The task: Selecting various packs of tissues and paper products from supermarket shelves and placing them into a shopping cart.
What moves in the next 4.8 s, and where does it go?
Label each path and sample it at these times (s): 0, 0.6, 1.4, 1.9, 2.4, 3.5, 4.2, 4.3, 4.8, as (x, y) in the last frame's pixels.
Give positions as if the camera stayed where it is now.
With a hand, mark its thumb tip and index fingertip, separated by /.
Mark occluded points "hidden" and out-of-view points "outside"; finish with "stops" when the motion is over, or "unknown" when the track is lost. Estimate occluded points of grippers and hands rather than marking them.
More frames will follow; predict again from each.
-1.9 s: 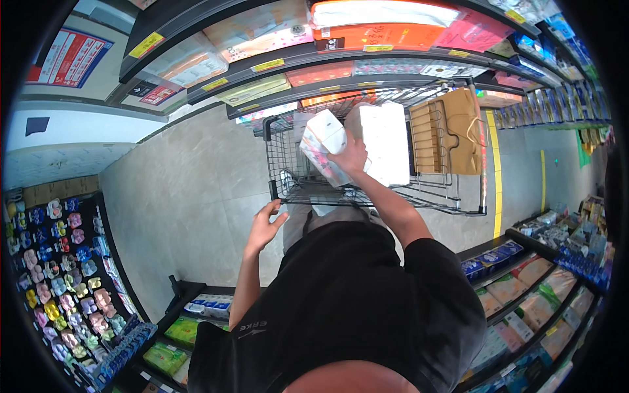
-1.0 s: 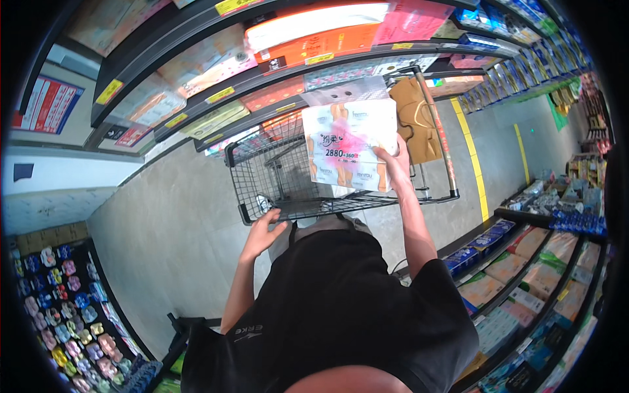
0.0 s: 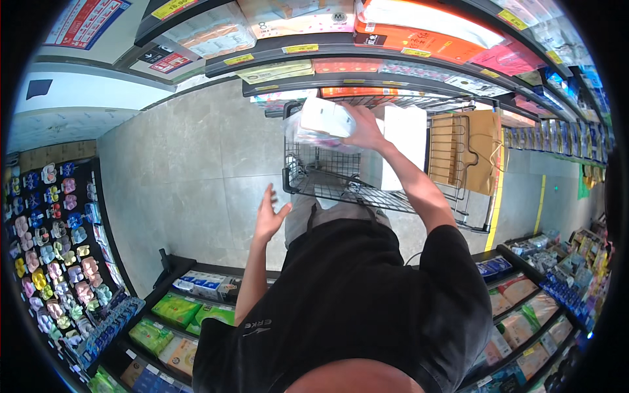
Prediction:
peach and white 2880 tissue pack: (322, 124) (353, 130) (344, 120) stops
peach and white 2880 tissue pack: hidden hidden hidden hidden outside outside (319, 147) (319, 160) (340, 142)
wire shopping cart: (388, 157) (388, 157) (387, 155) (385, 151) (389, 151) (394, 151) (396, 168) (390, 157) (390, 157)
left hand: (291, 204)/(272, 185) (329, 150)/(327, 105) (332, 131)/(344, 108) (331, 160)/(326, 152) (318, 172)/(316, 164) (298, 188)/(295, 180) (317, 199)/(313, 191) (310, 207)/(306, 199) (302, 214)/(299, 207)
right hand: (343, 140)/(344, 103) (388, 163)/(405, 136) (386, 209)/(396, 196) (385, 205)/(392, 195) (413, 93)/(416, 82) unknown

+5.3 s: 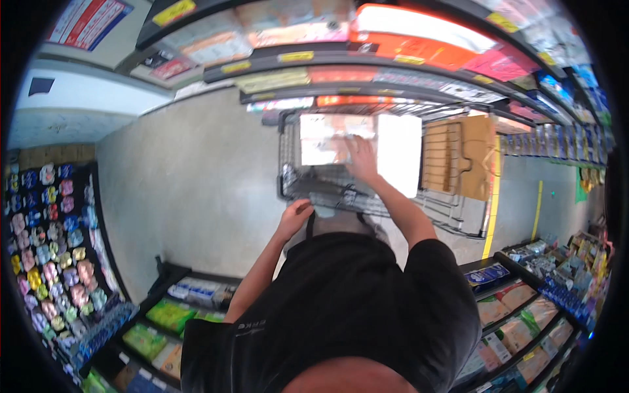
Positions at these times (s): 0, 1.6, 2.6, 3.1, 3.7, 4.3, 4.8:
pale pink tissue multipack: (521, 10) (529, 38) (341, 193) (334, 184) (345, 185) (448, 187) (448, 187)
wire shopping cart: (385, 165) (384, 165) (387, 166) (387, 166) (387, 166) (394, 160) (407, 161)
left hand: (311, 210)/(310, 203) (327, 195)/(326, 187) (303, 191)/(317, 191) (315, 181)/(321, 182) (316, 183)/(318, 185) (340, 209)/(335, 202) (353, 209)/(345, 201)

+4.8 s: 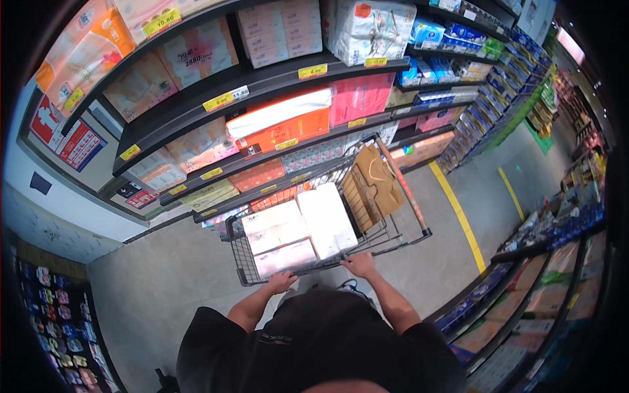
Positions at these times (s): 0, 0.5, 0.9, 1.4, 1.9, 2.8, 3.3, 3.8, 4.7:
pale pink tissue multipack: (280, 29) (280, 29) (280, 29) (280, 29) (282, 35) (286, 41) (359, 145) (381, 196) (387, 191)
wire shopping cart: (327, 221) (347, 217) (358, 209) (372, 198) (382, 188) (390, 186) (406, 171) stops
left hand: (297, 278)/(292, 275) (317, 278)/(313, 276) (328, 273)/(323, 271) (336, 135)/(331, 125) (268, 21)/(258, 10) (281, 46)/(301, 5) (341, 155)/(319, 113) (369, 179)/(360, 172) (352, 223)/(346, 222)
right hand: (342, 264)/(349, 265) (363, 259)/(368, 257) (373, 254)/(378, 253) (387, 249)/(393, 248) (395, 242)/(403, 243) (397, 238)/(405, 240) (391, 210)/(387, 205) (395, 218)/(385, 220) (397, 206)/(391, 210)

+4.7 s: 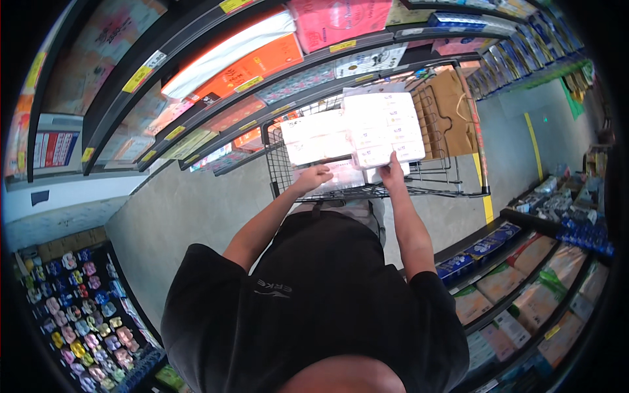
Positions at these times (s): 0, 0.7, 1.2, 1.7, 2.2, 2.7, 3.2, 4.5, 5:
pale pink tissue multipack: (383, 130) (381, 123) (356, 150) (295, 153) (316, 147) stops
white 8-pack of tissues with umbrella illustration: outside outside outside outside outside outside outside outside (397, 129)
left hand: (332, 175)/(329, 170) (327, 192)/(327, 194) (292, 157)/(307, 163) (264, 177)/(269, 173) (302, 180)/(300, 182) (296, 143)/(287, 127) unknown
right hand: (394, 151)/(387, 152) (396, 141)/(385, 137) (385, 167)/(377, 164) (335, 149)/(334, 143) (347, 140)/(357, 132) (366, 157)/(375, 146) (401, 164)/(401, 158) (418, 135)/(416, 115) (446, 160)/(427, 150)

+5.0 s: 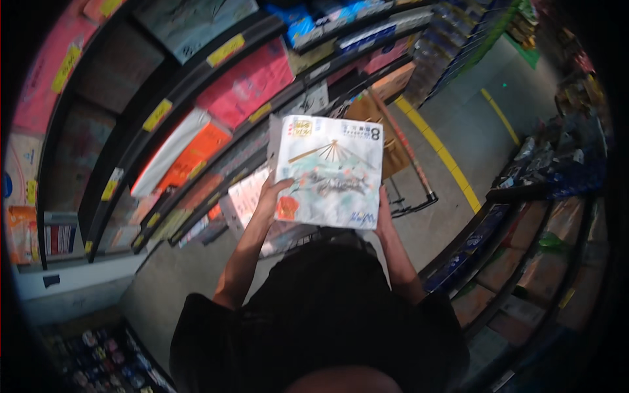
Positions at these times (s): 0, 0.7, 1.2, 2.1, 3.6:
white 8-pack of tissues with umbrella illustration: (329, 172) (313, 211) (324, 185) (320, 181) (338, 174)
left hand: (291, 183)/(291, 169) (282, 220)/(282, 212) (290, 163)/(291, 158) (297, 204)/(275, 195) (299, 159)/(301, 143)
right hand: (379, 186)/(361, 182) (348, 210)/(341, 209) (336, 212)/(331, 211) (356, 203)/(351, 216) (337, 209)/(337, 212)

